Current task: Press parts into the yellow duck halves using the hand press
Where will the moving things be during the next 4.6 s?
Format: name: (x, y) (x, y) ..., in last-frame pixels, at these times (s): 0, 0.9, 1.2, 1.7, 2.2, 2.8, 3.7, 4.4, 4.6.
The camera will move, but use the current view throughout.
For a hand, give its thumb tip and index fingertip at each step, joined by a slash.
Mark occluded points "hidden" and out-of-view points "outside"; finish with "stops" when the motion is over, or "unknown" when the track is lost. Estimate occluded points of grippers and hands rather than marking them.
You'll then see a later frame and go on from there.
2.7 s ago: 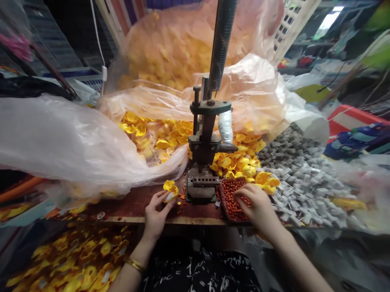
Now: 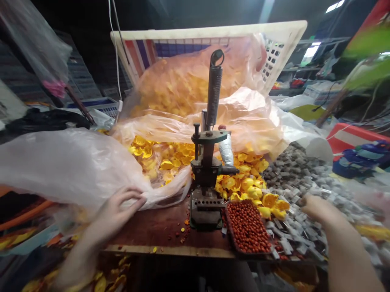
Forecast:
yellow duck half: hidden (162, 230) (180, 226) (184, 228) (190, 226) (196, 226) (198, 227) (191, 216) (190, 215)
small grey gearbox part: hidden hidden (309, 200) (228, 215) (205, 232) (202, 240) (201, 237) (189, 223) (186, 219)
left hand: (140, 200)/(139, 202) (163, 223)/(164, 212) (177, 232)/(179, 216) (192, 239)/(181, 214) (193, 233)/(181, 212) (200, 241)/(188, 217) (200, 239)/(200, 215) (196, 227)/(192, 214) (190, 222)/(189, 214)
right hand: (297, 202)/(300, 204) (297, 216)/(294, 213) (305, 196)/(305, 198) (230, 210)/(225, 200) (206, 242)/(199, 232) (200, 245)/(201, 240) (208, 246)/(197, 232) (239, 210)/(233, 213) (233, 210)/(230, 213)

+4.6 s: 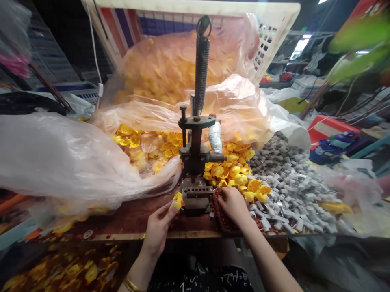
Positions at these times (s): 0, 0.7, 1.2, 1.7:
yellow duck half: (178, 201) (182, 199) (182, 182) (195, 185)
small grey gearbox part: (174, 205) (176, 204) (181, 187) (192, 187)
wrapped press lever with red knob: (215, 136) (215, 136) (215, 136) (222, 121)
left hand: (178, 208)/(177, 201) (178, 204)/(181, 199) (188, 192)/(187, 186) (192, 189)/(192, 191)
right hand: (219, 195)/(216, 197) (190, 207)/(186, 209) (196, 193)/(196, 196) (220, 92)/(217, 101)

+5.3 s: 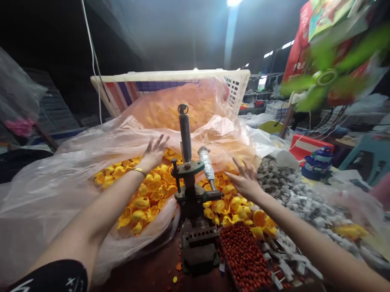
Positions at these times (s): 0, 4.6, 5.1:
pink plastic bag of duck halves: (174, 140) (169, 146) (167, 146)
left hand: (161, 155)/(170, 145) (128, 245)/(111, 249) unknown
right hand: (233, 179)/(227, 170) (277, 248)/(270, 237) (289, 286)/(278, 274)

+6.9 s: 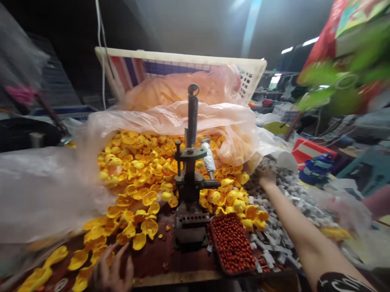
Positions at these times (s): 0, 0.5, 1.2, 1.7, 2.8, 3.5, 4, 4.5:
yellow duck half: hidden hidden (177, 263) (183, 262) (176, 230) (182, 211) (189, 211) hidden
small grey gearbox part: hidden (254, 197) (222, 232) (185, 274) (171, 235) (182, 215) (187, 215) hidden
wrapped press lever with red knob: (208, 157) (208, 157) (208, 157) (208, 157) (208, 157) (208, 157) (235, 166) (209, 159)
left hand: (129, 258)/(126, 238) (139, 243)/(143, 229) (174, 271)/(184, 248) (178, 259)/(174, 235) (175, 238)/(176, 230) (186, 217)/(187, 211) (187, 219)/(190, 219) (116, 238)/(109, 239)
right hand: (256, 172)/(256, 175) (255, 200)/(256, 196) (193, 283)/(183, 276) (191, 281)/(179, 273) (196, 239)/(192, 241) (198, 216)/(197, 221) (215, 162)/(219, 154) (245, 190)/(254, 194)

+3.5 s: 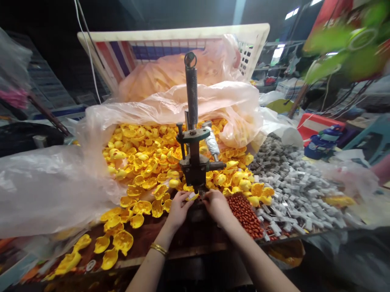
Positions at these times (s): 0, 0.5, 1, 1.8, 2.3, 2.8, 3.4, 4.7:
yellow duck half: hidden hidden (162, 206) (169, 207) (194, 215) (195, 214) (187, 208) (189, 206)
small grey gearbox part: hidden hidden hidden (241, 190) (207, 220) (202, 219) (183, 212) (185, 211)
wrapped press lever with red knob: (211, 142) (240, 143) (213, 142) stops
left hand: (195, 199)/(195, 194) (196, 200)/(199, 200) (132, 221)/(126, 222) (173, 204)/(168, 197) (181, 224)/(197, 213) (190, 228)/(189, 203) (186, 213)/(184, 209) (189, 212)/(187, 210)
right hand: (206, 198)/(206, 202) (219, 140)/(222, 133) (250, 170)/(260, 172) (244, 192)/(239, 184) (213, 217)/(205, 219) (202, 228)/(192, 221) (233, 201)/(232, 205) (195, 216)/(195, 213)

